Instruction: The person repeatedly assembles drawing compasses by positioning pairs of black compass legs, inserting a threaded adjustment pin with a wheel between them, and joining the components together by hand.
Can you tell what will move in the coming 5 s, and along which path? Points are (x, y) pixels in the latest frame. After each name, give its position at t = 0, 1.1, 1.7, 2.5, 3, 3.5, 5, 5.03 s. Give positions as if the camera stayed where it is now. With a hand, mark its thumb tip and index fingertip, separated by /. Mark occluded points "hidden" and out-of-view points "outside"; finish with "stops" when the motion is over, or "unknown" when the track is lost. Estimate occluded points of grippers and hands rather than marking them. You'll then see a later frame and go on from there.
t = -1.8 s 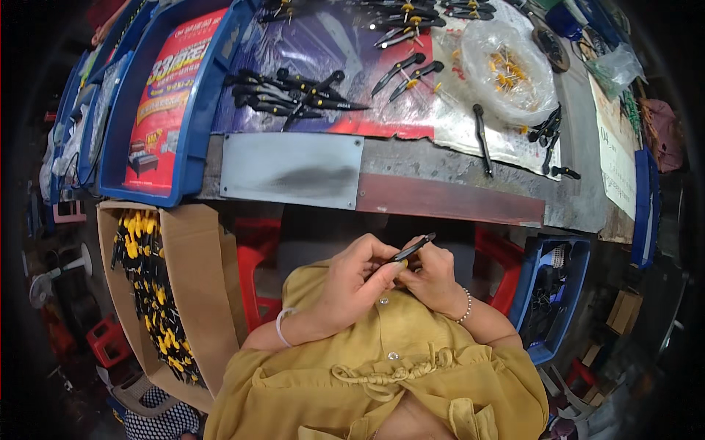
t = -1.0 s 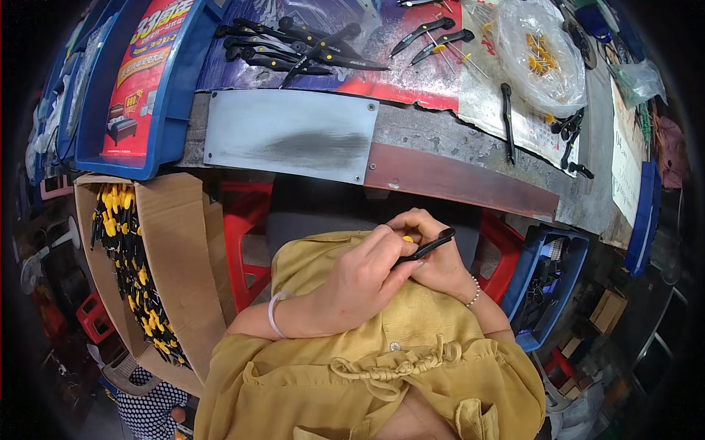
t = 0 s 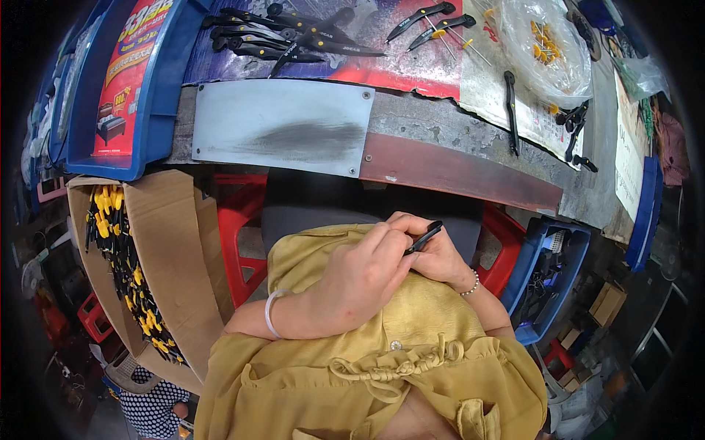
black compass leg with pointed tip: (419, 243) (366, 226) (342, 230) (359, 249) (385, 280) hidden (336, 209) (336, 209)
black compass leg with blunt tip: (512, 112) (512, 112) (499, 145) (461, 217) (457, 223) (446, 223) (381, 249) (380, 249)
threaded metal pin with yellow wheel: hidden (387, 243) (380, 239) (403, 246) (413, 260) hidden (357, 236) (356, 236)
left hand: (406, 258)/(404, 247) (382, 235)/(376, 230) (378, 246)/(387, 231) (405, 258)/(412, 237) (418, 270)/(428, 246) (409, 265)/(423, 245) (340, 223)/(354, 229) (338, 222)/(352, 230)
right hand: (392, 259)/(385, 239) (518, 154)/(508, 127) (523, 150)/(523, 142) (466, 226)/(444, 222) (465, 238)/(439, 226) (444, 241)/(437, 230) (375, 286)/(375, 280) (373, 287)/(373, 281)

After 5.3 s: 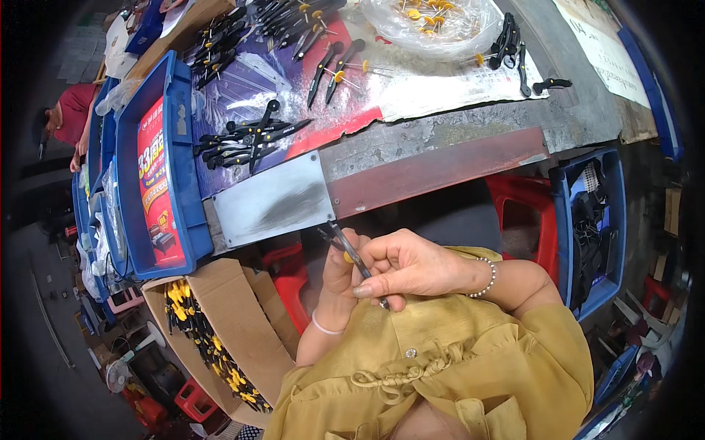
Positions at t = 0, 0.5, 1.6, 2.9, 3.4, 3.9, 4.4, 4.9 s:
black compass leg with pointed tip: (333, 240) (341, 254) (398, 270) (423, 214) (420, 222) (412, 227) (406, 225) (393, 258)
black compass leg with blunt tip: (358, 261) (390, 252) (402, 199) (432, 272) (425, 264) (421, 254) (421, 249) (417, 264)
threaded metal pin with yellow wheel: (348, 256) (366, 265) (397, 232) (422, 241) (417, 242) (413, 239) (413, 236) (405, 261)
left hand: (336, 255)/(353, 254) (369, 270)/(373, 247) (408, 274)/(383, 235) (421, 289)/(396, 265) (415, 281)/(395, 264) (411, 272)/(397, 255) (416, 269)/(400, 249) (409, 277)/(396, 249)
right hand: (361, 292)/(369, 288) (374, 278)/(367, 242) (405, 204)/(407, 194) (444, 294)/(433, 195) (431, 283)/(430, 206) (427, 272)/(426, 219) (441, 236)/(418, 205) (418, 243)/(396, 234)

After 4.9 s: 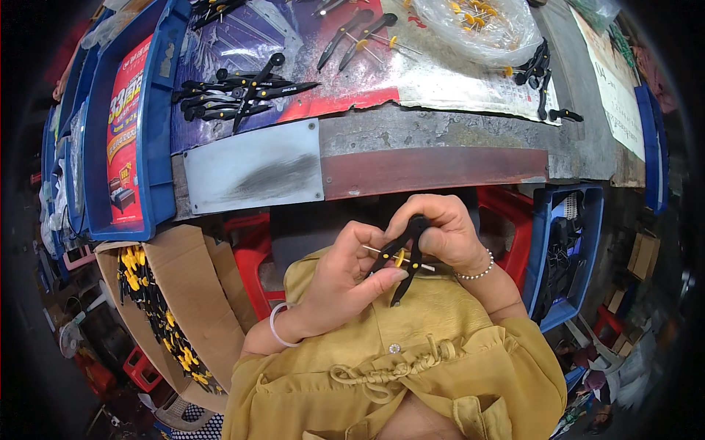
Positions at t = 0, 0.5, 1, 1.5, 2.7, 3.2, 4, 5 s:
black compass leg with pointed tip: (388, 253) (389, 245) (394, 238) (397, 243) (385, 244) (385, 244) (375, 231) (385, 228)
black compass leg with blunt tip: (413, 264) (415, 250) (414, 244) (415, 250) (402, 248) (401, 248) (394, 229) (410, 226)
threaded metal pin with yellow wheel: (400, 258) (402, 246) (404, 240) (406, 246) (395, 245) (393, 244) (383, 234) (395, 233)
left hand: (399, 275)/(389, 243) (383, 254)/(409, 236) (378, 245)/(406, 221) (389, 260)/(394, 248) (374, 257)/(398, 249) (389, 266)/(384, 254) (383, 264)/(382, 246) (390, 268)/(389, 253)
right hand: (424, 244)/(396, 229) (412, 209)/(393, 216) (413, 200)/(392, 208) (427, 220)/(400, 207) (402, 210)/(384, 206) (397, 206)/(381, 207) (382, 243)/(382, 221) (391, 243)/(390, 228)

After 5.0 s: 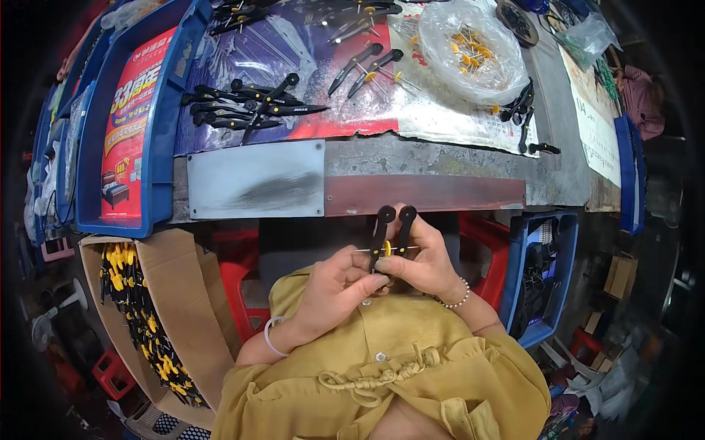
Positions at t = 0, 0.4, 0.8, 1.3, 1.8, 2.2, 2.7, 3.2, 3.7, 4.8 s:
black compass leg with blunt tip: (401, 242) (403, 249) (410, 238) (400, 245) (423, 242) (419, 249) (427, 260) (423, 259) (425, 258) (424, 244)
threaded metal pin with yellow wheel: (387, 249) (386, 254) (386, 252) (372, 256) (394, 253) (399, 255) (401, 257) (404, 252) (399, 257) (396, 256)
left hand: (380, 281)/(378, 268) (377, 281)/(376, 268) (373, 280)/(370, 267) (368, 274)/(358, 269) (378, 273)/(370, 268) (379, 277)/(371, 274) (377, 275)/(369, 273) (379, 272)/(373, 269) (376, 269)/(372, 260) (370, 266)/(373, 248)
right hand: (383, 257)/(383, 244) (380, 262)/(385, 243) (380, 263)/(384, 245) (374, 257)/(378, 252) (389, 260)/(390, 254) (397, 259)/(398, 244) (387, 261)/(397, 247) (393, 257)/(400, 248) (394, 257)/(409, 261) (400, 270)/(393, 260)

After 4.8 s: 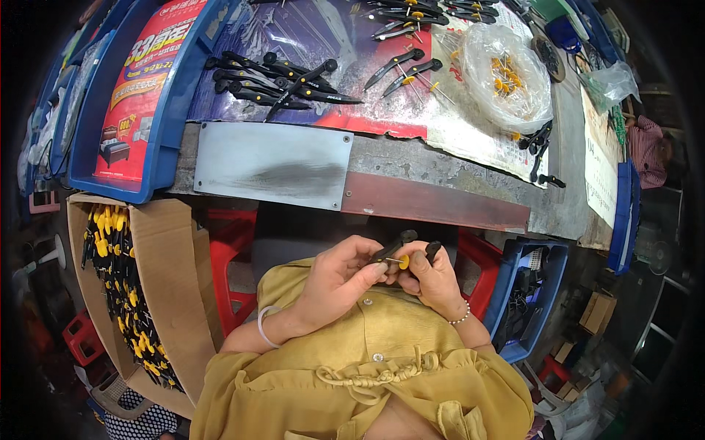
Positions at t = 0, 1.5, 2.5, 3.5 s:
black compass leg with pointed tip: (386, 253) (338, 237) (332, 226) (357, 249)
black compass leg with blunt tip: (431, 254) (466, 234) (464, 138) (464, 138)
threaded metal pin with yellow wheel: (403, 262) (367, 247) (385, 270) (377, 278)
left hand: (378, 269)/(382, 251) (347, 248)/(344, 239) (336, 242)/(353, 241) (344, 243)/(359, 253)
right hand: (406, 277)/(399, 266) (440, 224)/(431, 229) (387, 270)/(379, 281) (367, 293)/(376, 279)

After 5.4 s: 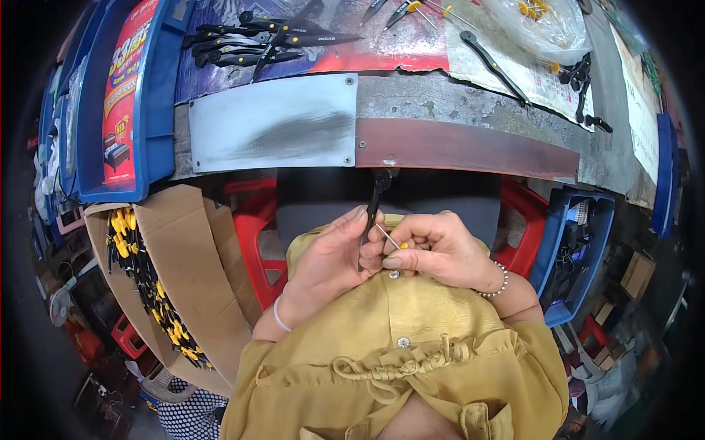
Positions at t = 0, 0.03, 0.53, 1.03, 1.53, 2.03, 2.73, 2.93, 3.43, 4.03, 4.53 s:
black compass leg with pointed tip: (370, 220) (369, 220) (376, 213) (393, 225) (423, 235) (422, 236) (411, 236) (412, 236) (415, 236) (420, 235) (417, 224)
threaded metal pin with yellow wheel: (402, 247) (401, 247) (395, 240) (406, 236) hidden hidden (416, 247) (417, 237) (417, 228) hidden hidden
left hand: (361, 215)/(377, 218) (361, 217)/(376, 218) (365, 212)/(374, 215) (391, 233)/(393, 222) (413, 247)/(407, 234) (418, 250)/(409, 236) (403, 252)/(399, 246) (408, 251)/(401, 242) (414, 250)/(403, 239) (419, 250)/(407, 239) (416, 241)/(402, 231)
right hand: (393, 261)/(389, 256) (392, 259)/(389, 255) (384, 250)/(387, 251) (394, 251)/(398, 228) (397, 236)/(408, 215) (402, 238)/(408, 219) (414, 260)/(421, 246) (402, 243)/(417, 222) (405, 239)/(404, 220) (404, 242)/(402, 222) (398, 237)/(395, 220)

